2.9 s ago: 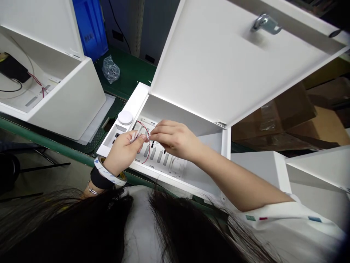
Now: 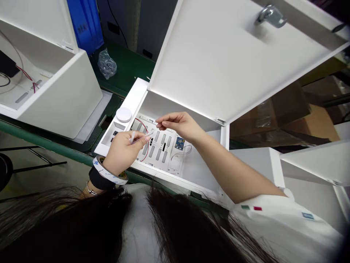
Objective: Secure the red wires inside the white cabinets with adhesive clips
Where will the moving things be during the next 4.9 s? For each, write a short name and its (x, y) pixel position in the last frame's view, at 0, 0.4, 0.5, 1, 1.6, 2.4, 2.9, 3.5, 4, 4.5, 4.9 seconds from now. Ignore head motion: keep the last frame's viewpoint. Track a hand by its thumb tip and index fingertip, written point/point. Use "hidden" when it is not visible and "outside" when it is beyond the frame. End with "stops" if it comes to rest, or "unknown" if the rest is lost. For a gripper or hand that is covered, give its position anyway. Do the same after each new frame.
bunch of white adhesive clips: (134, 137) (133, 136) (133, 136) (138, 137) (136, 131) stops
white adhesive clip: (149, 134) (151, 134) (149, 135) (149, 139) (168, 132) (164, 146) (162, 146) hidden hidden hidden hidden
left hand: (150, 136)/(148, 144) (148, 134)/(141, 147) (148, 134)/(144, 145) (150, 136)/(145, 147) (145, 128)/(149, 132) (144, 124)/(148, 131) (144, 126)/(148, 130) stops
right hand: (159, 126)/(155, 125) (157, 134)/(157, 132) (158, 134)/(158, 133) (153, 142)/(149, 144) (170, 133)/(167, 134) (167, 149)/(163, 149) (166, 148)/(161, 148) (168, 150)/(170, 151) unknown

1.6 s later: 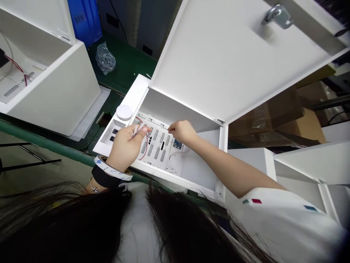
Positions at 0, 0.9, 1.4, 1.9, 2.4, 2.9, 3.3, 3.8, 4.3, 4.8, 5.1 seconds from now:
white adhesive clip: (168, 131) (162, 145) (161, 145) hidden hidden hidden hidden hidden hidden hidden hidden
right hand: (171, 132)/(167, 133) (165, 147)/(162, 148) (165, 146)/(160, 146) (167, 148)/(169, 150) unknown

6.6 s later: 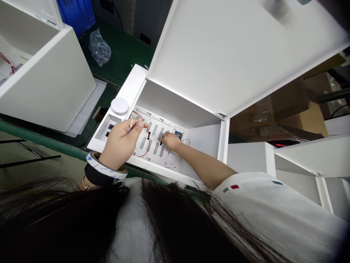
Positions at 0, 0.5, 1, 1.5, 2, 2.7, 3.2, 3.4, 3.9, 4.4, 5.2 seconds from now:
bunch of white adhesive clips: (132, 125) (133, 125) (136, 132) (128, 123) (130, 124) stops
white adhesive clip: hidden hidden (153, 137) (165, 139) (162, 142) (161, 143) (162, 141) (162, 141) (162, 141) (162, 141) hidden
left hand: (144, 122)/(148, 127) (144, 123)/(148, 127) (156, 136)/(151, 137) (142, 121)/(143, 121) (145, 124)/(145, 125) (145, 124)/(145, 126) (147, 124)/(145, 126) stops
right hand: (163, 141)/(160, 140) (171, 145)/(169, 145) (156, 141)/(154, 139) (168, 139)/(165, 139) (165, 144)/(162, 145) (163, 144)/(160, 143) (168, 146)/(171, 146) (169, 146)/(164, 142) (169, 145)/(168, 144) (172, 146)/(173, 145) (162, 139)/(153, 136)

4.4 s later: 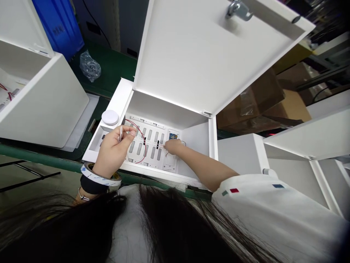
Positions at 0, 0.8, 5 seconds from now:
left hand: (136, 131)/(135, 133) (136, 131)/(136, 132) (210, 158)/(195, 152)
right hand: (168, 149)/(168, 148) (157, 143)/(148, 141) unknown

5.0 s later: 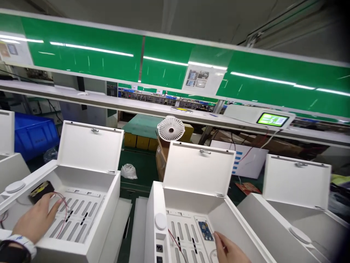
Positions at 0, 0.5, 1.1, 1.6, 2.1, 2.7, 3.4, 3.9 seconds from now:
bunch of white adhesive clips: hidden hidden (114, 201) (133, 216) (135, 208) (120, 206) hidden hidden
left hand: (60, 199)/(56, 197) (48, 196)/(49, 191) (112, 185)/(120, 183) (122, 194)/(137, 192) (121, 204)/(139, 201) (115, 193)/(122, 195) (122, 187)/(124, 190) (123, 170)/(122, 174)

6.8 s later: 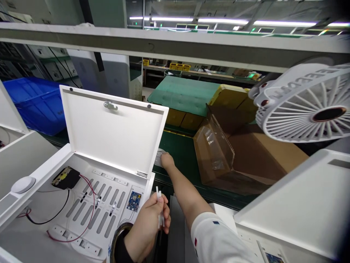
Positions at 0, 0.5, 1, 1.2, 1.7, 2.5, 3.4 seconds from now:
bunch of white adhesive clips: (160, 205) (159, 196) (160, 218) (175, 249) outside outside outside
pair of white adhesive clips: hidden hidden (175, 182) (193, 249) outside hidden hidden
left hand: (166, 193)/(166, 202) (168, 196)/(167, 201) (174, 220)/(166, 205) (194, 259)/(183, 240) outside outside outside
right hand: (164, 158)/(162, 158) (166, 157)/(165, 156) (180, 188)/(181, 188) outside outside unknown

